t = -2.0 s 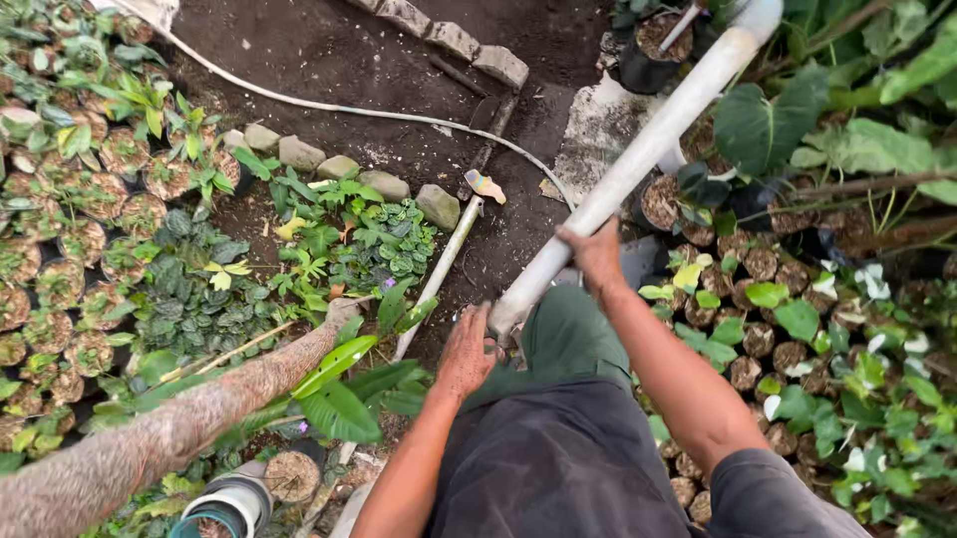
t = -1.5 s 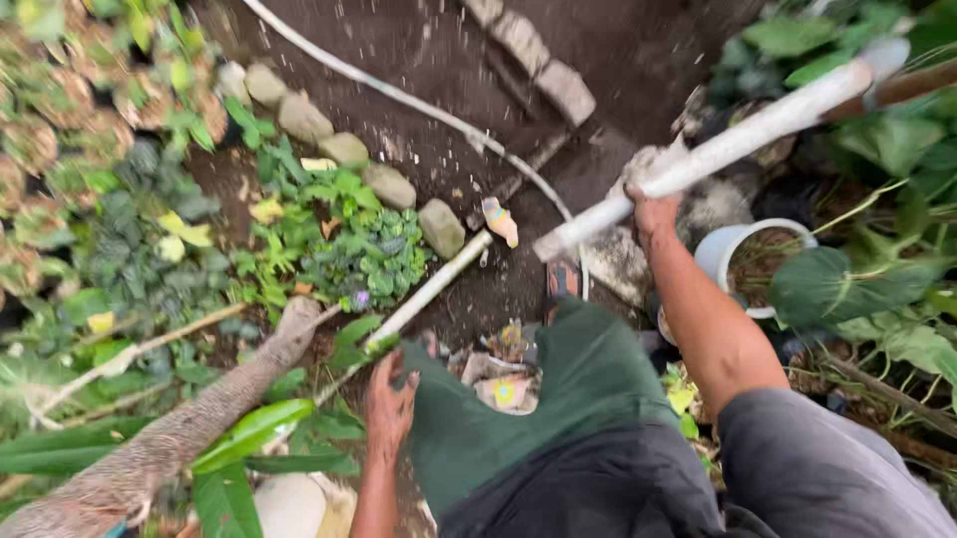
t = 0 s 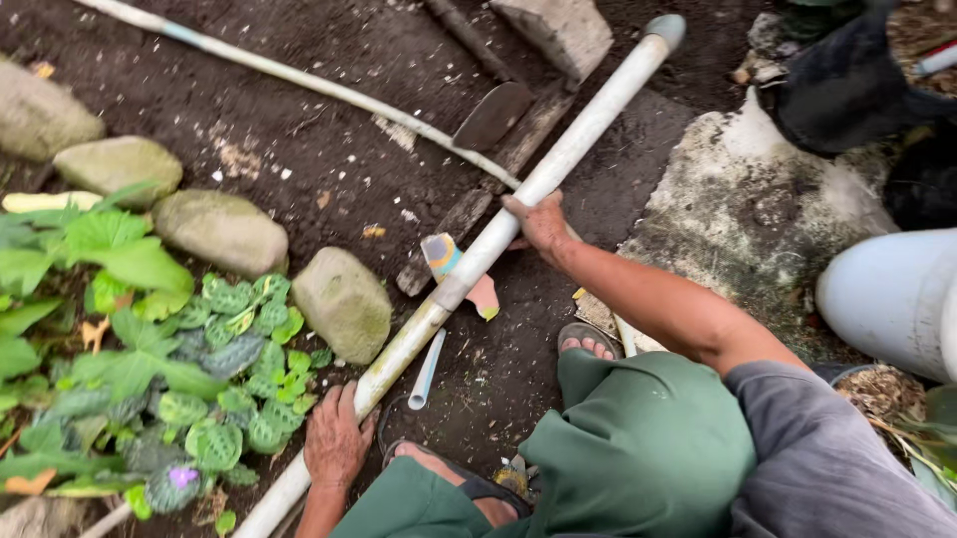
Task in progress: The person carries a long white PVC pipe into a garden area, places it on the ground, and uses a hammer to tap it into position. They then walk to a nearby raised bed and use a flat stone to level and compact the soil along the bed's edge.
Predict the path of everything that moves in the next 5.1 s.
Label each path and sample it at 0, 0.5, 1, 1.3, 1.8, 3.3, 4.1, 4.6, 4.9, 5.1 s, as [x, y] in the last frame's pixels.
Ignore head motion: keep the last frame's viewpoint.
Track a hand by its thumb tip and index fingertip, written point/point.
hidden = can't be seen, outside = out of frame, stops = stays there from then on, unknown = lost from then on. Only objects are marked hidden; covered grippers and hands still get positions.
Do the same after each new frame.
white PVC pipe with grey elbow: [556, 164] [558, 161] [630, 139] [652, 141] [652, 141] [652, 141] [548, 190] [545, 177] stops
long thin white hose: [381, 111] [381, 111] [381, 111] [438, 136] [463, 98] [640, 168] stops
right hand: [503, 196]/[533, 190] [505, 198]/[530, 195] [604, 180]/[638, 157] [549, 258]/[565, 228] [588, 217]/[593, 214] [624, 227]/[667, 178] [472, 269]/[484, 269] [474, 249]/[483, 248] stops

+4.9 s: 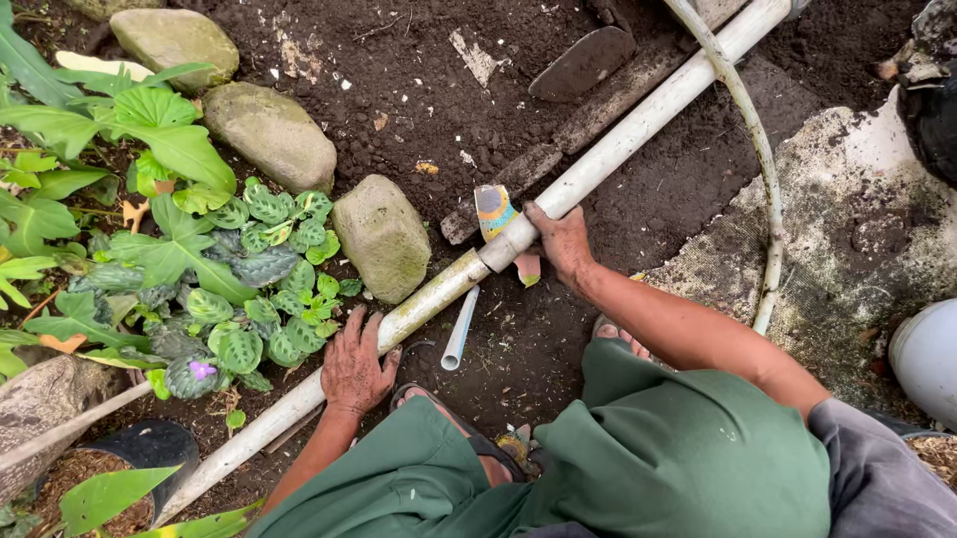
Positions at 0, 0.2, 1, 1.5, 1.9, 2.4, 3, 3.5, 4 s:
white PVC pipe with grey elbow: [636, 131] [635, 131] [635, 161] [630, 164] [630, 161] [631, 160] [628, 164] stops
right hand: [532, 199]/[544, 204] [530, 204]/[537, 206] [535, 245]/[544, 233] [521, 248]/[536, 235] [519, 247]/[536, 232] [518, 249]/[532, 235] [525, 250]/[534, 240] stops

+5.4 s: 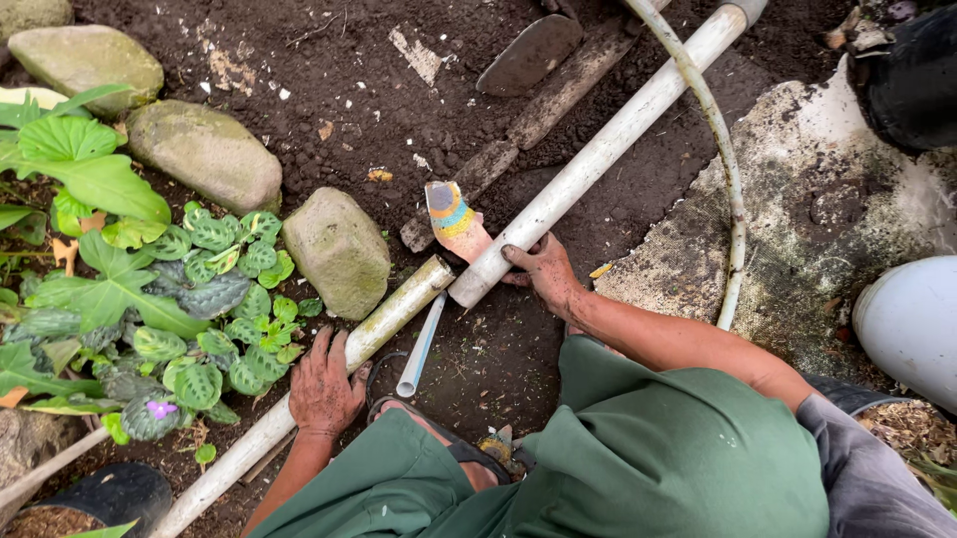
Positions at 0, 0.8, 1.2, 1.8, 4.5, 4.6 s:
white PVC pipe with grey elbow: [606, 149] [593, 184] stops
long thin white hose: [718, 127] [679, 57] [842, 39] [918, 57] hidden hidden
left hand: [365, 366]/[340, 328] [363, 362]/[336, 323] [362, 359]/[336, 323] [356, 368]/[333, 326] outside outside
right hand: [506, 247]/[515, 234] [668, 141]/[708, 88] [833, 70]/[844, 67] [906, 96]/[919, 101] [226, 299]/[202, 288] [219, 292]/[196, 281]

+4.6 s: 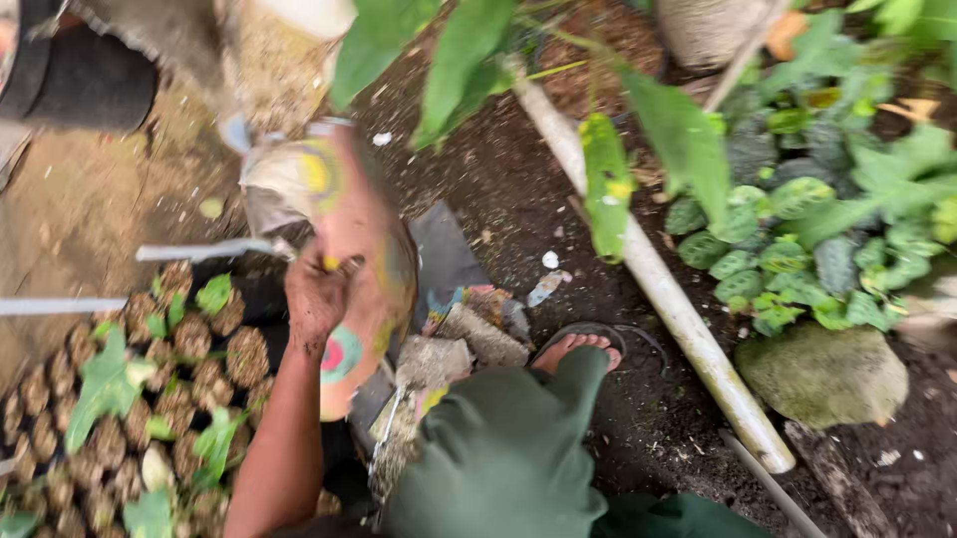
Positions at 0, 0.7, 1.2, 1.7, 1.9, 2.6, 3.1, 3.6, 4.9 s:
large pink patterned sheet: [353, 262] [757, 332] outside outside outside outside [508, 232] [508, 232] hidden
left hand: [364, 259]/[348, 249] [731, 336]/[741, 311] outside outside outside [941, 343]/outside [480, 266]/[492, 258] [791, 436]/[793, 421] [750, 494]/[781, 476]
right hand: [892, 350]/[907, 327] [866, 404]/outside outside outside outside outside outside outside outside

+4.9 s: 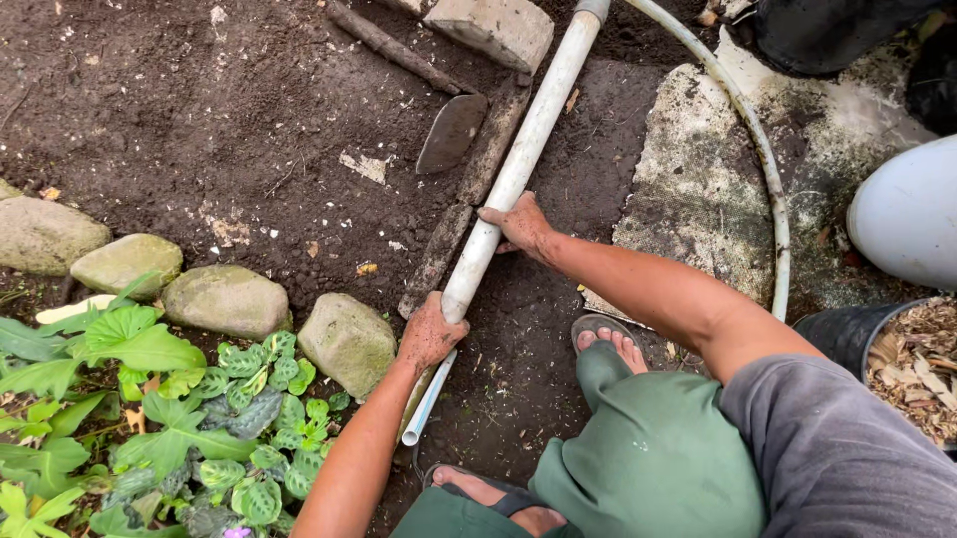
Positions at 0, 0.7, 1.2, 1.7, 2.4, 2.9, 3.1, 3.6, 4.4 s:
white PVC pipe with grey elbow: [523, 157] [511, 160] [501, 181] [500, 185] [485, 210] [487, 204] [489, 201] [506, 178] [510, 174]
left hand: [470, 323]/[446, 300] [465, 325]/[441, 302] [469, 326]/[444, 307] [471, 330]/[445, 302] [462, 344]/[440, 309] [463, 343]/[439, 310] [472, 330]/[441, 312] [473, 324]/[439, 310] [471, 340]/[439, 311]
right hand: [473, 205]/[502, 195] [469, 205]/[496, 194] [474, 203]/[495, 199] [472, 206]/[490, 205] [459, 231]/[480, 218] [460, 228]/[483, 216] [458, 232]/[482, 217] [463, 226]/[489, 211] [467, 230]/[493, 217]

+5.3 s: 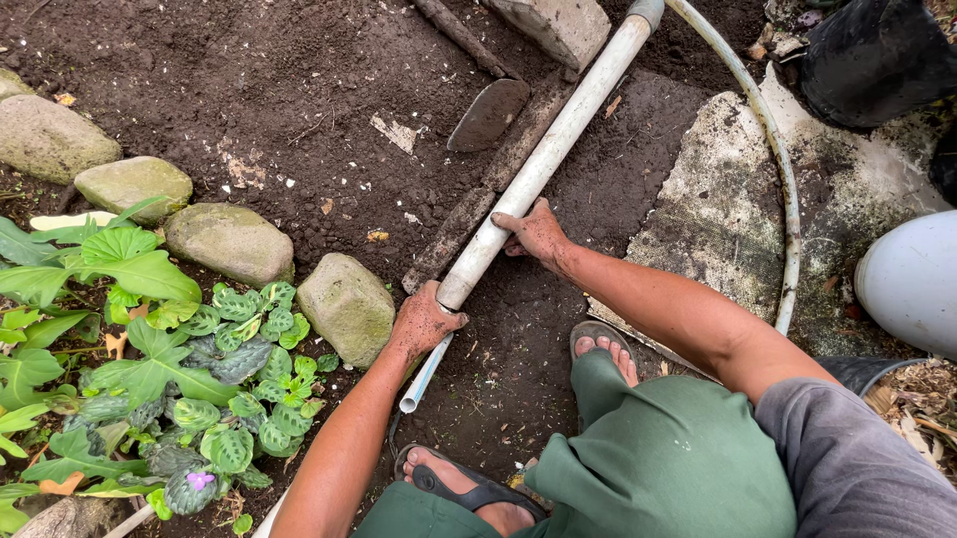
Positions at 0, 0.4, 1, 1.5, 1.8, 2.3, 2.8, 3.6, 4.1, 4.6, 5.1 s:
white PVC pipe with grey elbow: [550, 152] [550, 152] [543, 166] [543, 166] [547, 159] [548, 158] [548, 156] [546, 158] [616, 173] [714, 220] [810, 293]
left hand: [471, 320]/[444, 288] [471, 320]/[444, 288] [468, 325]/[441, 289] [469, 324]/[442, 275] [476, 317]/[445, 273] [474, 301]/[445, 279] [473, 302]/[445, 281] [477, 303]/[448, 279] [470, 298]/[454, 278] [466, 304]/[455, 285] [483, 258]/[476, 243]
right hand: [487, 210]/[514, 203] [486, 208]/[514, 201] [536, 185]/[526, 201] [533, 191]/[523, 207] [530, 195]/[526, 208] [528, 199]/[526, 213] [530, 202]/[528, 214] [501, 193]/[519, 196] [587, 207]/[616, 200] [701, 361]/[755, 323] [718, 382]/[798, 381]

